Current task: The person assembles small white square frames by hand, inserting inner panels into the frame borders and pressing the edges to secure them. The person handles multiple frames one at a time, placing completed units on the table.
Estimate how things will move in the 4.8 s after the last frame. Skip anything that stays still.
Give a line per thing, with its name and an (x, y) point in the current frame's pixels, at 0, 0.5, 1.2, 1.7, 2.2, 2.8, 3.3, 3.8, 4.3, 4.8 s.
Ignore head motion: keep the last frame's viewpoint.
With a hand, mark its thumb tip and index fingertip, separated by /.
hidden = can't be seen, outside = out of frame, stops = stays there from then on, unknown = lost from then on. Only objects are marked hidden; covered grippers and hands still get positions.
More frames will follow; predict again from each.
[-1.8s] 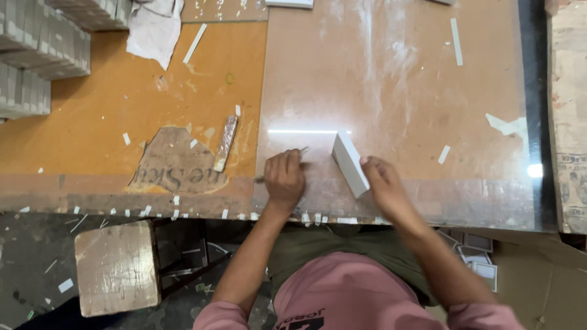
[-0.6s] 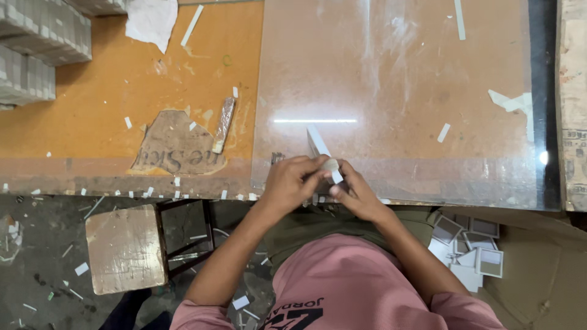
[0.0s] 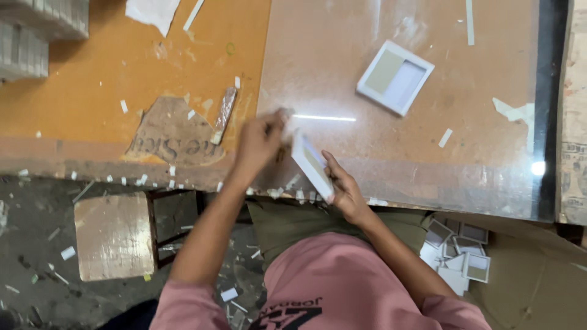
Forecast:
white square frame with grey and white panel: (313, 167) (330, 156) (327, 164) (324, 155) (321, 169) (328, 155) (325, 155) (315, 148) (310, 148) (300, 166)
flat wooden pressing stick: (275, 124) (310, 177) (323, 192) (314, 160) (287, 114) (277, 152) (290, 189) (268, 138) (267, 188) (276, 187)
left hand: (284, 118)/(288, 107) (320, 178)/(320, 162) (332, 188)/(337, 174) (320, 163)/(319, 148) (293, 121)/(291, 109) (298, 152)/(304, 142) (304, 197)/(311, 184) (279, 135)/(279, 121) (287, 175)/(289, 158) (279, 192)/(278, 178)
right hand: (328, 190)/(325, 151) (333, 191)/(328, 156) (349, 202)/(324, 157) (320, 194)/(317, 176) (321, 207)/(317, 191) (335, 189)/(352, 176) (334, 187)/(352, 176) (313, 182)/(326, 168) (314, 178)/(321, 169) (327, 174)/(326, 172)

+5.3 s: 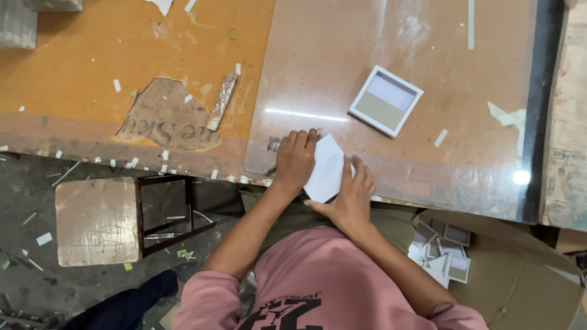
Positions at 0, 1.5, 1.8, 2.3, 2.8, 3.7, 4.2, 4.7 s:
white square frame with grey and white panel: (325, 169) (326, 142) (343, 149) (503, 244) hidden hidden hidden hidden
white square frame with grey and white panel: (386, 101) (386, 101) (386, 101) (386, 101) (369, 135) (345, 131) (337, 139) (330, 140)
flat wooden pressing stick: (293, 152) (310, 153) (281, 180) (281, 168) (338, 150) (345, 156) (324, 109) (329, 165)
left hand: (315, 142)/(313, 132) (337, 165)/(344, 155) (282, 189)/(299, 179) (293, 170)/(297, 159) (342, 158)/(362, 139) (351, 157)/(368, 136) (334, 106)/(337, 94) (331, 165)/(347, 149)
right hand: (312, 204)/(348, 160) (325, 180)/(355, 123) (339, 185)/(365, 134) (385, 152)/(423, 115) (372, 172)/(364, 125) (348, 164)/(356, 136) (339, 174)/(340, 147) (339, 171)/(330, 155)

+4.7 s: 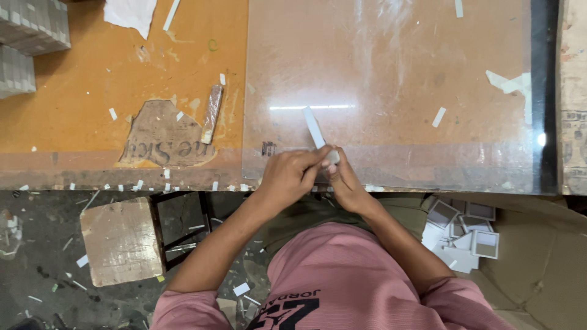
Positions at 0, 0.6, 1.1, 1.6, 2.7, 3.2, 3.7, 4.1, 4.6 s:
white square frame with grey and white panel: (317, 136) (321, 137) (312, 152) (321, 154) (320, 149) (312, 144) (311, 138) (307, 145) (300, 142)
flat wooden pressing stick: (316, 162) (318, 150) (286, 101) (322, 178) (301, 149) (283, 117) (268, 164) (278, 150) (312, 166)
left hand: (318, 162)/(332, 143) (329, 153)/(331, 134) (297, 93)/(302, 85) (330, 175)/(334, 159) (316, 148)/(323, 139) (299, 121)/(307, 112) (294, 164)/(299, 150) (294, 156)/(301, 141) (333, 167)/(339, 151)
right hand: (332, 165)/(322, 149) (329, 174)/(327, 144) (323, 177)/(329, 165) (319, 194)/(322, 148) (324, 176)/(317, 155) (323, 174)/(321, 161) (321, 168)/(325, 154) (321, 173)/(326, 159) (339, 155)/(346, 133)

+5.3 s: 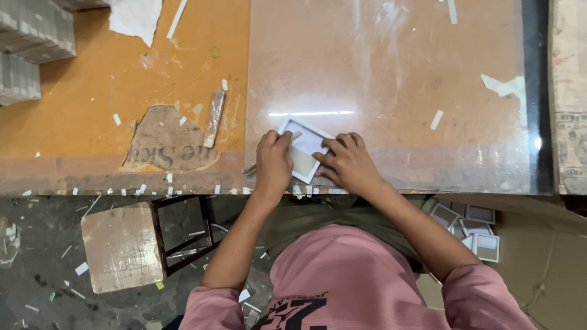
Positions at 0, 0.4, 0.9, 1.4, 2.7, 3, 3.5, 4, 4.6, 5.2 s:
white square frame with grey and white panel: hidden hidden hidden hidden outside (374, 70) (350, 135) (348, 135) (345, 144) (344, 137)
flat wooden pressing stick: (272, 153) (267, 150) (286, 130) (292, 177) (272, 139) (273, 139) (296, 144) (318, 192) (296, 120) (308, 178)
left hand: (284, 143)/(290, 129) (282, 143)/(288, 128) (300, 122)/(304, 105) (319, 180)/(327, 164) (291, 130)/(288, 118) (293, 133)/(291, 120) (310, 140)/(316, 124) (332, 190)/(336, 172) (318, 122)/(325, 109) (316, 179)/(330, 163)
right hand: (319, 173)/(315, 154) (318, 169)/(315, 158) (322, 166)/(313, 159) (328, 168)/(316, 151) outside (386, 100)/(388, 90) (343, 172)/(352, 151) (348, 171)/(351, 152) (349, 176)/(361, 164) (355, 172)/(359, 160)

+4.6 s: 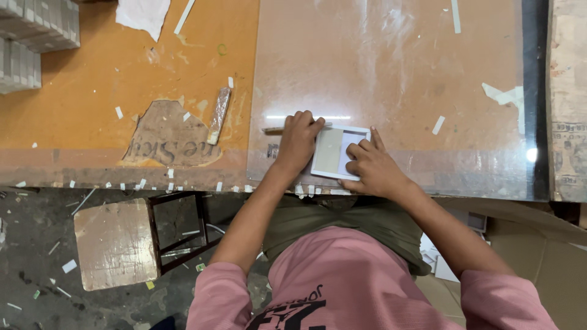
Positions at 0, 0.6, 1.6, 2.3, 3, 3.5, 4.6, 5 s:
white square frame with grey and white panel: (340, 153) (339, 146) (334, 155) (331, 154) (350, 162) (350, 164) (335, 159) (334, 144)
flat wooden pressing stick: (293, 128) (304, 184) (296, 194) (294, 138) (327, 170) (315, 220) (314, 200) (296, 154)
left hand: (315, 131)/(321, 119) (312, 186)/(325, 171) (305, 196)/(318, 183) (315, 149)/(327, 137) (334, 172)/(346, 152) (336, 224)/(351, 210) (335, 198)/(343, 182) (303, 153)/(301, 137)
right hand: (343, 184)/(355, 174) (349, 181)/(353, 169) (357, 162)/(346, 155) (325, 185)/(336, 154) (362, 151)/(349, 159) (365, 151)/(346, 155) (333, 197)/(345, 185) (330, 182)/(329, 173)

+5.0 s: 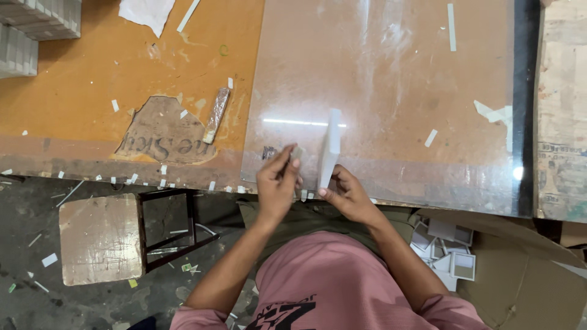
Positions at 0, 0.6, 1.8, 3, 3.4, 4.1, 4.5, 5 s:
white square frame with grey and white panel: (329, 152) (334, 165) (323, 177) (334, 156) (333, 159) (336, 145) (331, 148) (317, 144)
flat wooden pressing stick: (292, 160) (314, 135) (293, 143) (283, 139) (277, 163) (298, 126) (306, 193) (320, 142)
left hand: (299, 160)/(297, 144) (337, 141)/(351, 127) (323, 140)/(325, 129) (302, 130)/(303, 125) (305, 161)/(311, 155) (322, 128)/(333, 112) (321, 198)/(334, 178) (346, 153)/(353, 142)
right hand: (324, 190)/(323, 181) (319, 192)/(320, 182) (334, 188)/(321, 181) (322, 188)/(332, 180) (322, 188)/(333, 180) (335, 179)/(356, 133) (338, 177)/(348, 138) (343, 165)/(364, 132)

